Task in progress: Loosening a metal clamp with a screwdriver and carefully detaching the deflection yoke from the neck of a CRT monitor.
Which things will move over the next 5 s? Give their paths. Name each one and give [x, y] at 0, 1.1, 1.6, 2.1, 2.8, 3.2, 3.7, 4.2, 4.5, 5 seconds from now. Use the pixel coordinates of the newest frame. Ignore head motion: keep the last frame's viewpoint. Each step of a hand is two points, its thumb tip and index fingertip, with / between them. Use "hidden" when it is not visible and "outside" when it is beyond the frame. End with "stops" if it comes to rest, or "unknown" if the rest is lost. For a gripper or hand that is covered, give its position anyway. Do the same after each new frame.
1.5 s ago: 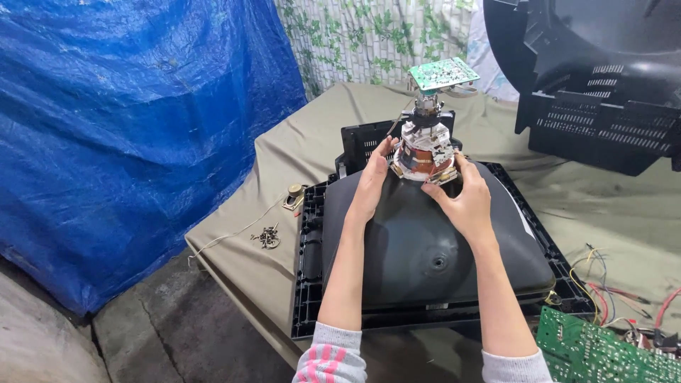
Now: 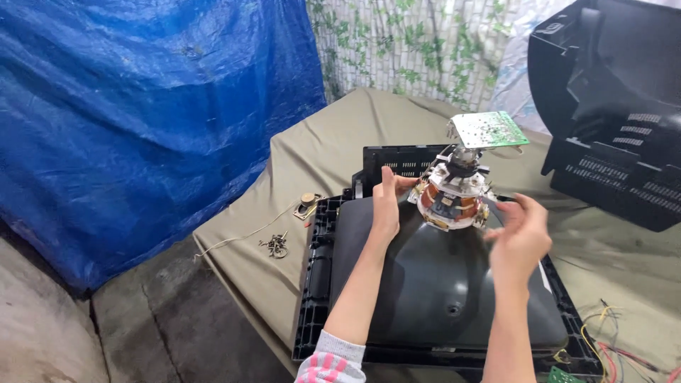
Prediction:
left hand: [384, 167]/[419, 178] [414, 175]/[449, 177] [404, 167]/[444, 177] [392, 165]/[430, 181] [392, 168]/[430, 180] [405, 166]/[444, 170] [377, 168]/[421, 168] [394, 167]/[432, 164] [380, 168]/[427, 162] [388, 167]/[427, 162]
right hand: [517, 204]/[518, 197] [451, 225]/[515, 197] [462, 220]/[489, 203] [454, 230]/[503, 203] [445, 231]/[511, 187] [444, 223]/[507, 192] [472, 216]/[493, 197] [445, 226]/[499, 196] [459, 225]/[506, 188] [458, 230]/[502, 192]

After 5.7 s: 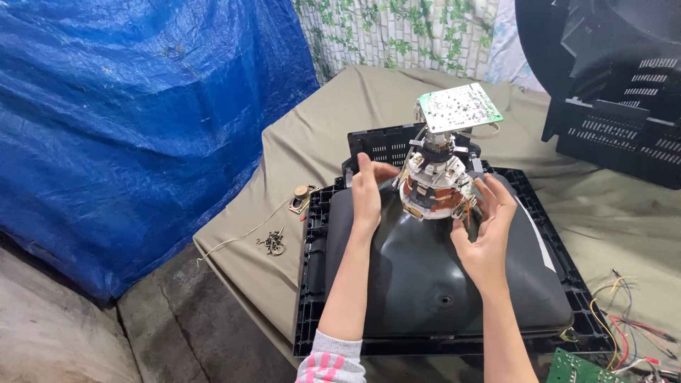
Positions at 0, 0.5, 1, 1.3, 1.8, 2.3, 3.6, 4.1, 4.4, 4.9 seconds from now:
left hand: [360, 156]/[399, 170] [358, 157]/[399, 185] [377, 157]/[406, 174] [429, 221]/[415, 155] [436, 193]/[422, 157] [436, 190]/[419, 157] [353, 167]/[396, 146] [407, 265]/[395, 250] [421, 341]/[396, 313] [442, 382]/[404, 350]
right hand: [453, 224]/[492, 182] [475, 209]/[506, 180] [409, 220]/[481, 168] [409, 223]/[490, 168] [412, 220]/[491, 159] [414, 217]/[490, 157] [424, 220]/[495, 166] [435, 338]/[430, 325] outside outside

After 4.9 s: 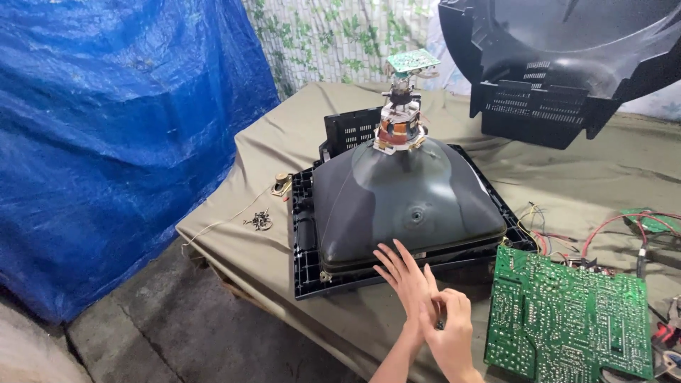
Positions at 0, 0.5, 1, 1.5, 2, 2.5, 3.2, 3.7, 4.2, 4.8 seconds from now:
left hand: [424, 264]/[394, 241] [413, 265]/[386, 243] [396, 197]/[379, 176] [397, 156]/[379, 141] [406, 150]/[383, 129] [406, 146]/[384, 133] [396, 147]/[381, 133] [393, 147]/[378, 138] [391, 143]/[376, 136] [379, 129]/[366, 131]
right hand: [424, 307]/[431, 300] [430, 305]/[430, 297] [438, 264]/[434, 258] [421, 160]/[433, 142] [411, 130]/[418, 117] [411, 130]/[419, 120] [405, 136]/[418, 125] [438, 110]/[421, 119] [429, 107]/[411, 122] [451, 118]/[430, 137]

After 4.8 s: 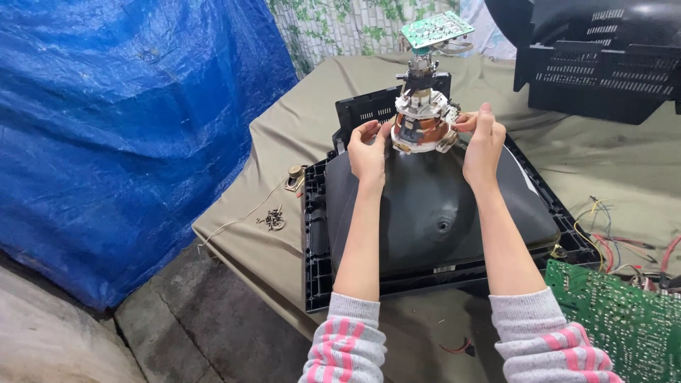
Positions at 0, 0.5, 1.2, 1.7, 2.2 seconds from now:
left hand: [391, 121]/[376, 124] [426, 157]/[372, 112] [395, 139]/[367, 126] [409, 153]/[368, 116] [433, 158]/[385, 119]
right hand: [485, 106]/[456, 131] [474, 93]/[425, 106] [506, 95]/[454, 101] [480, 98]/[440, 96] [468, 98]/[437, 107]

